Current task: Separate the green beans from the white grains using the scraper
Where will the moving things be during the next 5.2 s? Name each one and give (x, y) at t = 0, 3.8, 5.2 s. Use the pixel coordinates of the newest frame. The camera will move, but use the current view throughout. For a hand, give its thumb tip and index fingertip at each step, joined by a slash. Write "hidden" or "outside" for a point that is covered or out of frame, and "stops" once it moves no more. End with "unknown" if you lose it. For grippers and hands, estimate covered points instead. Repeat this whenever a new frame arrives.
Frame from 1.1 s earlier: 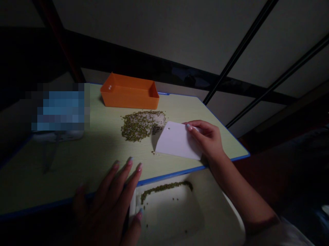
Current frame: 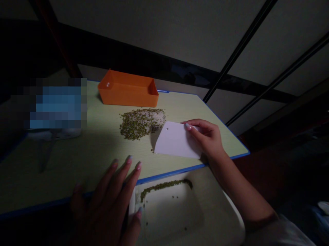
white plastic scraper: (177, 140) (194, 134) (177, 140)
right hand: (185, 127)/(184, 125) (207, 148)/(197, 137) (188, 129)/(184, 126)

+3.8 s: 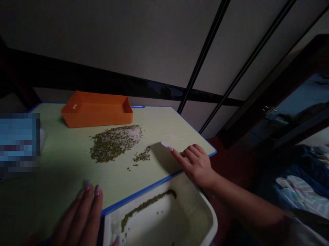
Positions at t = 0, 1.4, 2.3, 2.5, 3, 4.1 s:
white plastic scraper: (168, 146) (153, 155) (156, 153) (154, 155) (148, 155) (143, 162)
right hand: (180, 157)/(170, 149) (162, 143)/(159, 140) (162, 140)/(159, 138) (161, 141)/(158, 140) (153, 141)/(150, 140) (147, 149)/(140, 146)

